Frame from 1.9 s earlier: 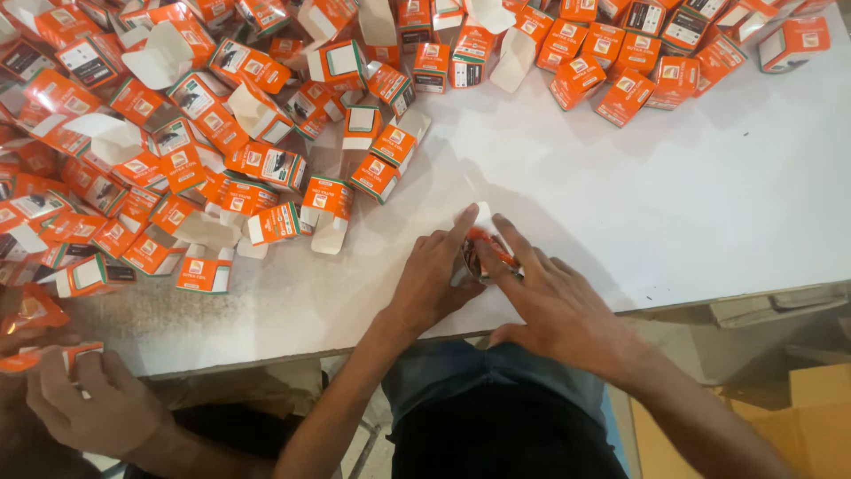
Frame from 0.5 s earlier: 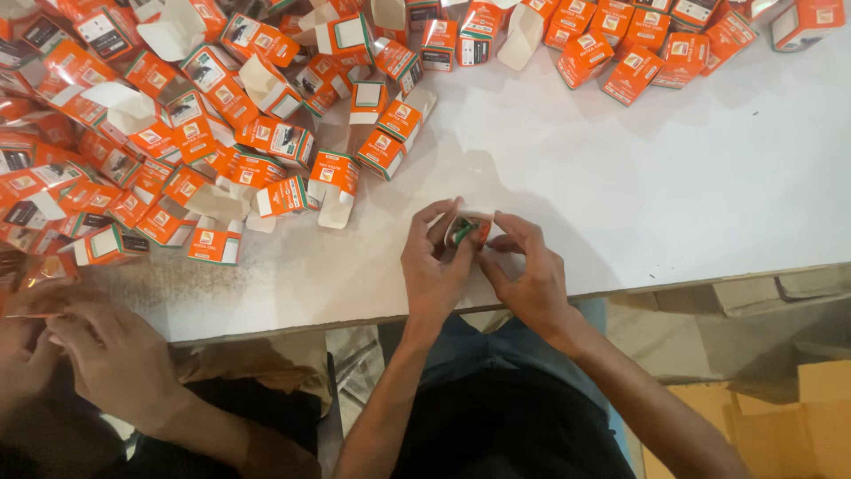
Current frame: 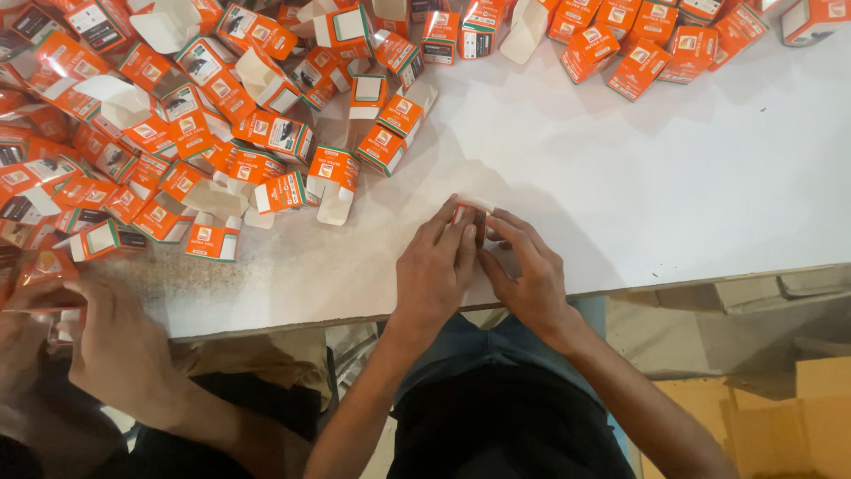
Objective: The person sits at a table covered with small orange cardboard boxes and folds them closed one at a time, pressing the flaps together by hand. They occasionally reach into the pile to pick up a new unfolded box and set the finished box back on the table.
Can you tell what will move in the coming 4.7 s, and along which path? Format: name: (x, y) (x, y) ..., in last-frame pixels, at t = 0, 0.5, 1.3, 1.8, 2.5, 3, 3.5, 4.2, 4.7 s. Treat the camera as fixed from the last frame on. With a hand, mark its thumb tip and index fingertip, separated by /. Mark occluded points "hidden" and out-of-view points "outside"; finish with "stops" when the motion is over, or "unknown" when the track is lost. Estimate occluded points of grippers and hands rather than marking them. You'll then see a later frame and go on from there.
small orange cardboard box: (471, 224) (466, 220) (471, 221) (472, 224) (471, 217) (481, 212) (597, 81) stops
small orange cardboard box: (380, 149) (380, 149) (380, 149) (380, 149) (380, 149) (380, 149) (398, 182) (414, 234) (412, 219)
left hand: (470, 231)/(468, 210) (458, 233)/(466, 221) (454, 250)/(461, 222) (467, 247)/(457, 232) (463, 248)/(466, 232) (469, 253)/(470, 239) (405, 191)/(395, 164) (446, 244)/(428, 249) (451, 244)/(432, 211)
right hand: (484, 252)/(490, 219) (467, 250)/(486, 208) (466, 261)/(471, 218) (491, 242)/(494, 234) (492, 233)/(478, 219) (486, 251)/(479, 231) (480, 95)/(482, 54) outside outside

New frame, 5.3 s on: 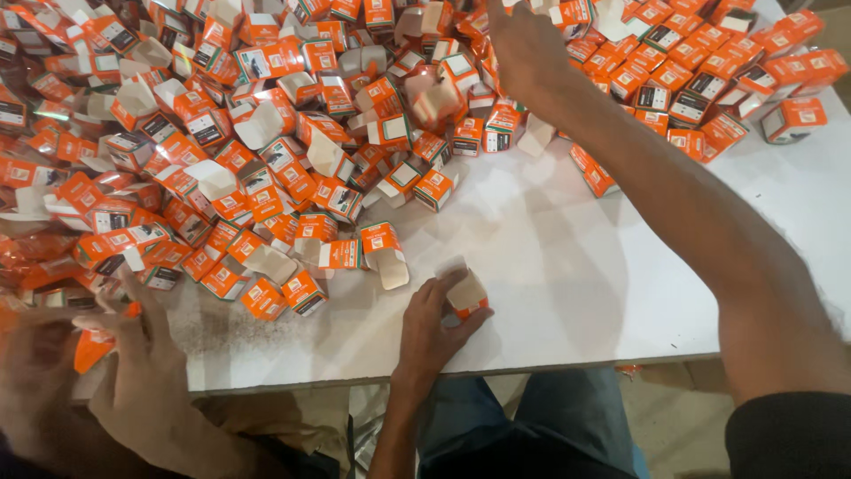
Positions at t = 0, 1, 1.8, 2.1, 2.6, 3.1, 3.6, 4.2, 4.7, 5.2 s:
small orange cardboard box: (464, 295) (491, 326) (484, 332) (484, 335) (463, 321) (468, 316) (497, 307) (488, 299) (493, 319) (487, 306)
orange plastic pouch: hidden (539, 347) (486, 327) (481, 331) (461, 314) hidden hidden hidden hidden hidden
left hand: (488, 313)/(463, 271) (505, 347)/(475, 278) (507, 353)/(474, 282) (502, 357)/(469, 282) (480, 333)/(435, 296) (455, 341)/(448, 290) (492, 322)/(485, 292) (477, 324)/(482, 295) (485, 331)/(484, 323) (489, 324)/(485, 312)
right hand: (504, 68)/outside (531, 365)/(526, 335) (503, 349)/(487, 330) (501, 347)/(492, 328) (480, 327)/(463, 313) (464, 356)/(467, 323) (499, 333)/(519, 300) (493, 328)/(484, 292) (500, 331)/(494, 308) (496, 316)/(496, 303)

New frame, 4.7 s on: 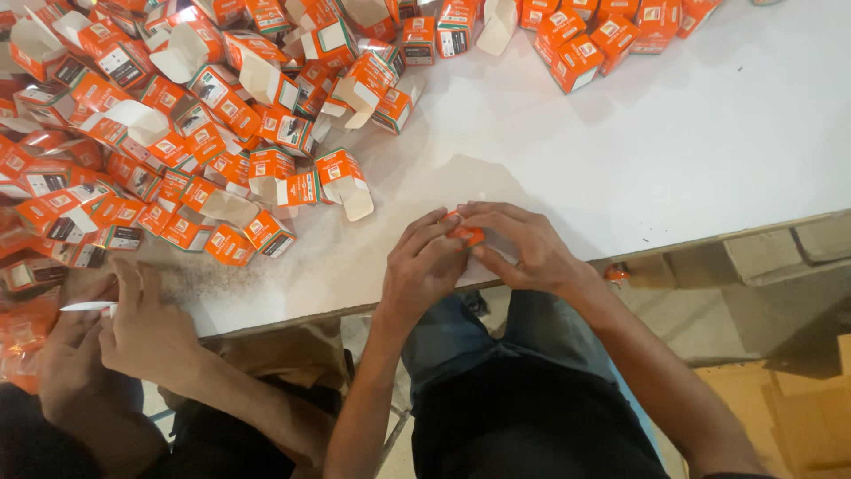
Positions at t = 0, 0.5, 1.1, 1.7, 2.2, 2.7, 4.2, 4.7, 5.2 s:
small orange cardboard box: (464, 233) (461, 221) (467, 218) (482, 213) (520, 132) (538, 140) hidden hidden (608, 167)
left hand: (463, 250)/(460, 241) (466, 242)/(460, 229) (467, 245)/(468, 233) (476, 240)/(476, 227) (193, 88)/(187, 76) (92, 36)/(48, 12) outside (111, 12)/outside (109, 26)/outside
right hand: (477, 247)/(468, 224) (473, 233)/(471, 219) (484, 240)/(473, 225) (489, 236)/(482, 221) (525, 156)/(527, 127) (540, 163)/(550, 128) unknown

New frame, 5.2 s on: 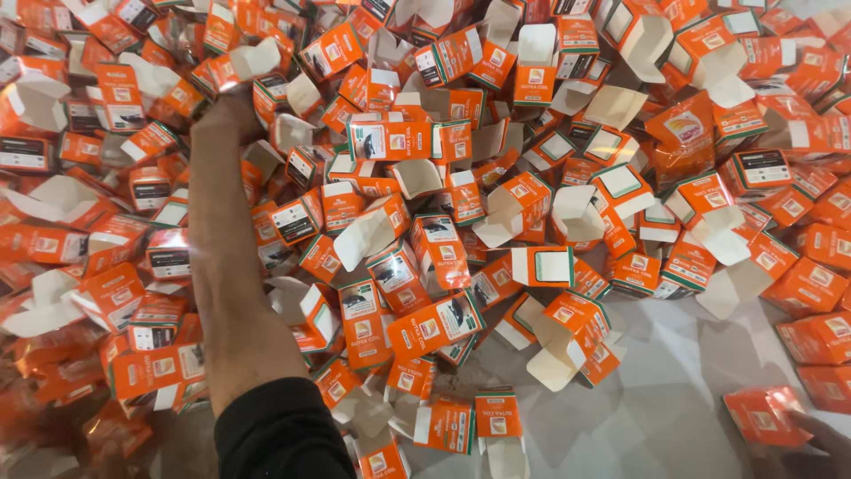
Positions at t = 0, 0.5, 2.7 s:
small orange cardboard box: (766, 414) (715, 388) hidden
bunch of orange plastic pouches: hidden (248, 97) (715, 329)
left hand: (267, 125)/(263, 83) (219, 92)/(247, 70) (238, 109)/(237, 85)
right hand: (751, 444)/(786, 425) (704, 419)/(744, 385) unknown

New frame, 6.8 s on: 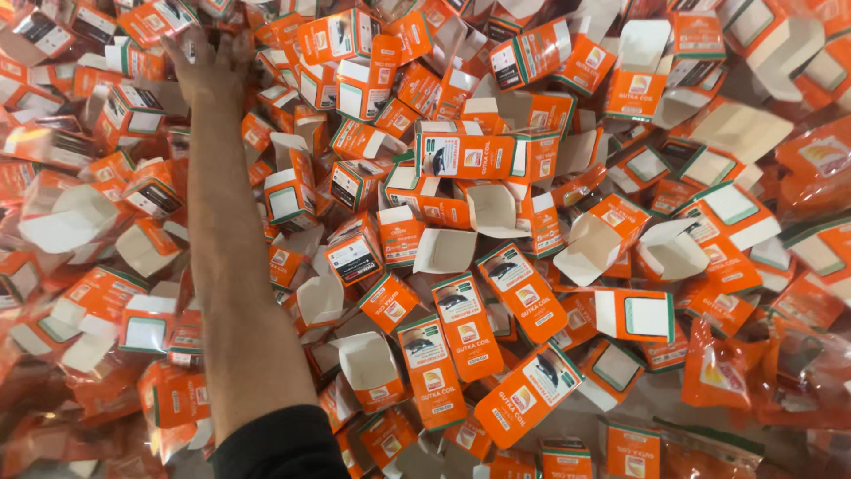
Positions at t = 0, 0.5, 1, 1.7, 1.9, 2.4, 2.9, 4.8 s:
bunch of orange plastic pouches: hidden hidden hidden (279, 28) (708, 284) (787, 354) (818, 439) (818, 439)
left hand: (252, 69)/(256, 41) (270, 105)/(263, 76) (264, 88)/(258, 66) (290, 26)/outside (624, 246)/(726, 249) (694, 472)/(801, 367) (616, 153)/(590, 129) (484, 39)/(472, 13)

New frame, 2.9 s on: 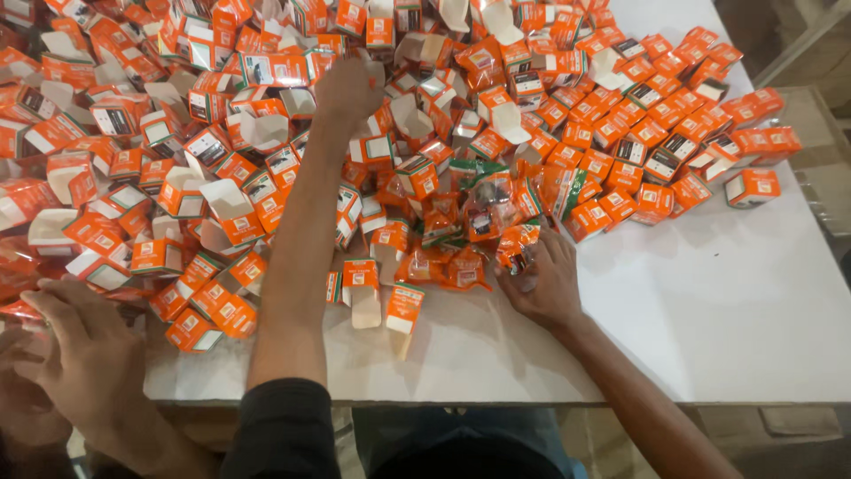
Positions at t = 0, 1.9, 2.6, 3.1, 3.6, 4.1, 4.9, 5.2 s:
small orange cardboard box: (403, 310) (403, 310) (403, 310) (403, 310) (403, 310) (403, 310) (415, 307) (435, 342)
orange plastic pouch: (516, 247) (511, 274) (514, 279) (512, 271) (507, 258) (543, 259) (517, 266) (527, 314)
left hand: (388, 84)/(373, 72) (306, 25)/(294, 8) (355, 84)/(362, 9) (381, 71)/(386, 48) outside (503, 167)/(545, 128) (407, 333)/(392, 316) (399, 360)/(413, 345)
right hand: (500, 271)/(520, 234) (510, 301)/(524, 258) (516, 302)/(529, 262) (510, 294)/(524, 256) (499, 275)/(516, 245) (536, 270)/(559, 230) (526, 265)/(524, 221) (477, 340)/(482, 296)

